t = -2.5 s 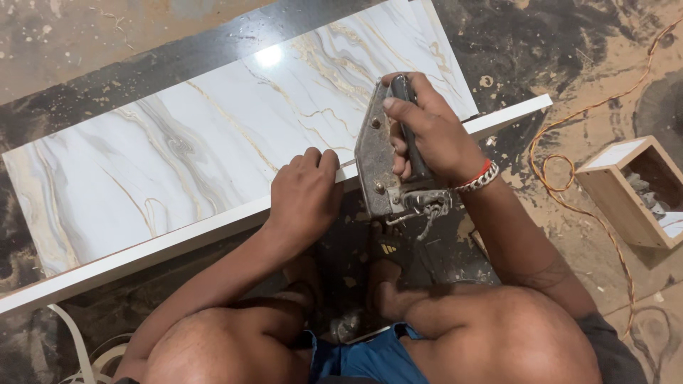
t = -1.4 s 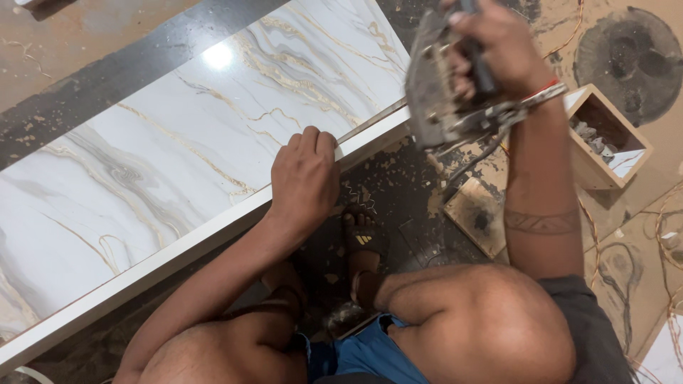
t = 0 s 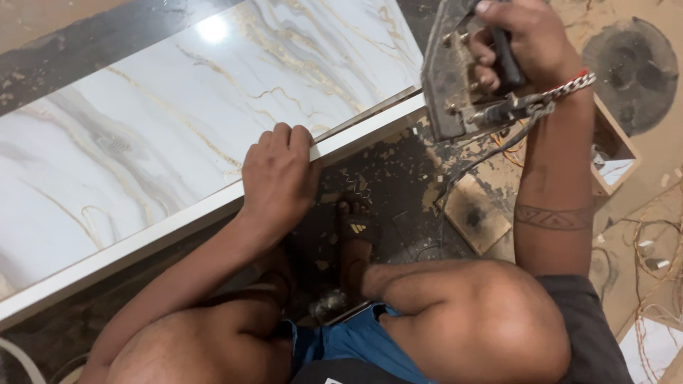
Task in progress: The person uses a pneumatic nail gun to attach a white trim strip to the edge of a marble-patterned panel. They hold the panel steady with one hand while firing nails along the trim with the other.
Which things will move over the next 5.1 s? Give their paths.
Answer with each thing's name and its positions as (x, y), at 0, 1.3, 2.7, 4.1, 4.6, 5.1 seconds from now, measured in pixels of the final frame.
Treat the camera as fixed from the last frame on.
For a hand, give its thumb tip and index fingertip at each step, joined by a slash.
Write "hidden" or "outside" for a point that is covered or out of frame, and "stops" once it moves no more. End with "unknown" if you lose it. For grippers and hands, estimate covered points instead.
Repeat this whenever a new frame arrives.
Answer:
old metal clothes iron with black handle: (467, 73) (336, 137) (422, 93) (418, 99) (548, 128) (477, 216)
long panel with white edge trim: (229, 203) (210, 206) (219, 206) (253, 192) (280, 176) (308, 155)
left hand: (310, 158)/(303, 150) (288, 172)/(273, 157) (290, 169)/(281, 163) (323, 152)/(322, 136) (321, 153)/(326, 131) (339, 137)/(339, 122)
right hand: (483, 5)/(478, 12) (321, 76)/(305, 62) (436, 28)/(416, 7) (424, 34)/(407, 25) (594, 81)/(585, 83) (480, 178)/(479, 197)

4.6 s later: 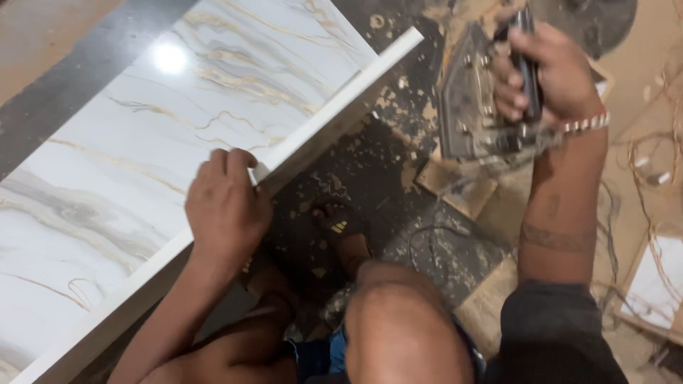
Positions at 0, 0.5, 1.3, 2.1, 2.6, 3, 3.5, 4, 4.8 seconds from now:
old metal clothes iron with black handle: (486, 96) (461, 193) (443, 175) stops
long panel with white edge trim: (213, 224) (241, 193) (221, 216) (210, 227) (202, 235) (204, 231) (205, 233) (199, 234) (199, 240)
left hand: (255, 186)/(250, 164) (272, 163)/(265, 148) (270, 162)/(277, 159) (266, 172)/(271, 167) (257, 182)/(262, 176) (257, 184)/(264, 178) (254, 182)/(258, 179) (254, 175)/(263, 172) (261, 181)/(264, 179)
right hand: (517, 35)/(508, 40) (446, 155)/(450, 173) (394, 83)/(394, 28) (398, 64)/(401, 45) (394, 66)/(400, 52) (396, 57)/(398, 55) (371, 79)/(376, 72) (361, 93)/(361, 80) (316, 129)/(316, 120)

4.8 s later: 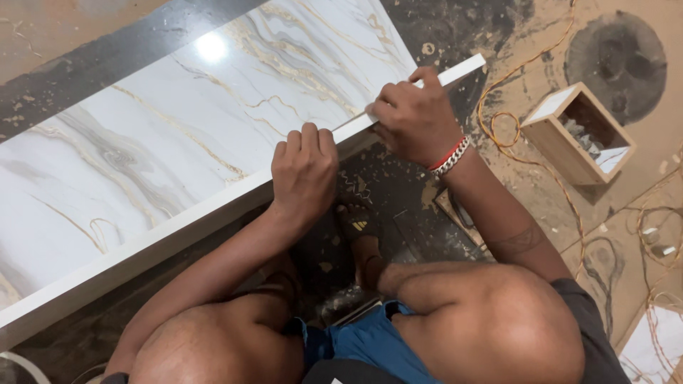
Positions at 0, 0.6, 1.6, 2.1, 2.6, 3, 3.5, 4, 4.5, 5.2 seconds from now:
long panel with white edge trim: (245, 195) (245, 196) (231, 204) (230, 204) (226, 210) (228, 209) (224, 203) (232, 201) (227, 203) (225, 200)
left hand: (314, 154)/(318, 152) (319, 148)/(320, 152) (284, 161)/(284, 170) (311, 165)/(294, 159) (313, 162)/(303, 135) (315, 171)/(305, 153) (293, 159)/(287, 145) (352, 143)/(342, 112) (312, 161)/(299, 141) (339, 136)/(333, 113)
right hand: (372, 120)/(375, 111) (349, 124)/(349, 121) (463, 74)/(469, 66) (435, 27)/(410, 12) (317, 122)/(321, 75) (266, 195)/(228, 112) (417, 27)/(422, 4) (322, 103)/(316, 55) (357, 95)/(359, 38) (320, 103)/(313, 59)

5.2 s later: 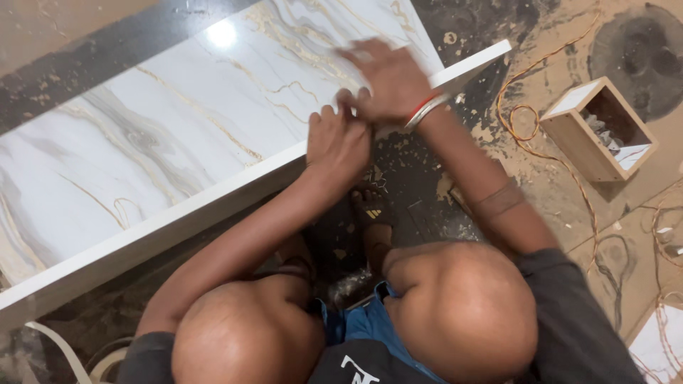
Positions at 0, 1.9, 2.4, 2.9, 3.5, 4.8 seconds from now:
long panel with white edge trim: (251, 183) (255, 182) (257, 181) (259, 186) (257, 186) (266, 180)
left hand: (363, 125)/(359, 101) (344, 137)/(323, 131) (335, 139)/(322, 108) (327, 147)/(327, 135) (324, 146)/(326, 143) (248, 188)/(240, 181)
right hand: (348, 91)/(341, 47) (417, 36)/outside outside (516, 45)/(509, 46) (513, 47)/(512, 50) (390, 124)/(396, 104)

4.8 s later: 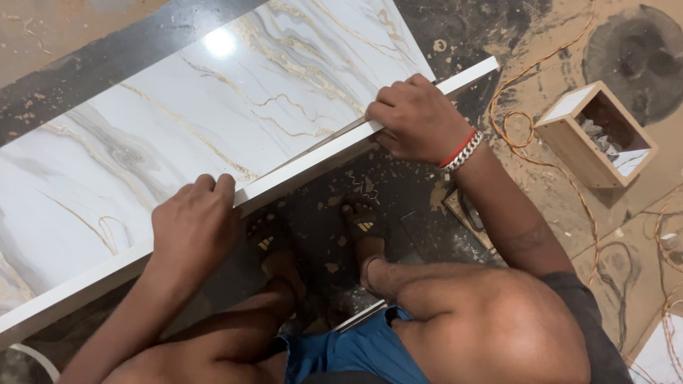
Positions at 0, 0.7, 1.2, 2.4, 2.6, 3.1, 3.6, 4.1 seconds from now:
old metal clothes iron with black handle: (470, 208) (470, 208) (470, 208) (553, 140) (544, 100) (467, 74) (377, 113) (473, 72)
long panel with white edge trim: (245, 201) (310, 169) (336, 164) (309, 167) (303, 164) (304, 162) (283, 180) (300, 163)
left hand: (227, 209)/(218, 203) (362, 152)/(366, 132) (380, 119)/(388, 112) (348, 148)/(353, 134) (353, 140)/(359, 128) (360, 143)/(364, 136) (315, 169)/(322, 153) (294, 180)/(296, 176)
right hand: (375, 138)/(380, 118) (498, 75)/(501, 67) (480, 107)/(497, 92) (620, 137)/(581, 123) (633, 63)/(579, 64) (509, 13)/(475, 30) (405, 55)/(379, 66) (522, 0)/(516, 33)

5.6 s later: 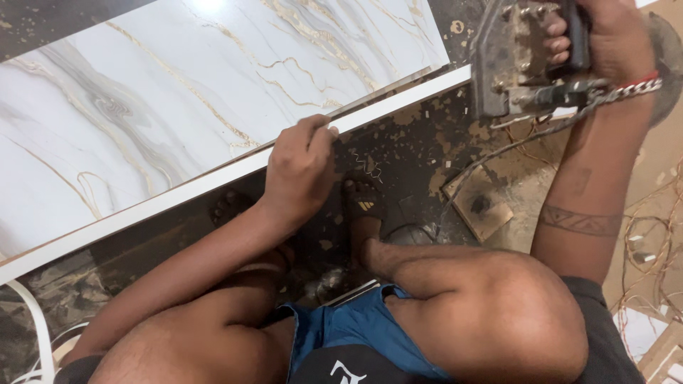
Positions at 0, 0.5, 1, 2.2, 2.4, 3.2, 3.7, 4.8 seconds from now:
old metal clothes iron with black handle: (518, 55) (355, 110) (439, 80) (356, 115) (356, 116) (355, 112) (373, 104) (476, 73)
long panel with white edge trim: (315, 137) (300, 140) (303, 140) (297, 144) (300, 144) (301, 139) (306, 136) (312, 137)
left hand: (324, 141)/(329, 130) (291, 146)/(293, 145) (293, 146)/(288, 151) (308, 139)/(303, 142) (309, 140)/(304, 142) (305, 139)/(299, 123) (304, 142)/(296, 136) (299, 144)/(297, 149)
right hand: outside/(561, 12) (365, 52)/(340, 65) (474, 6)/(445, 29) (366, 52)/(346, 63) (364, 54)/(345, 65) (358, 54)/(338, 66) (383, 42)/(361, 56) outside/(507, 28)

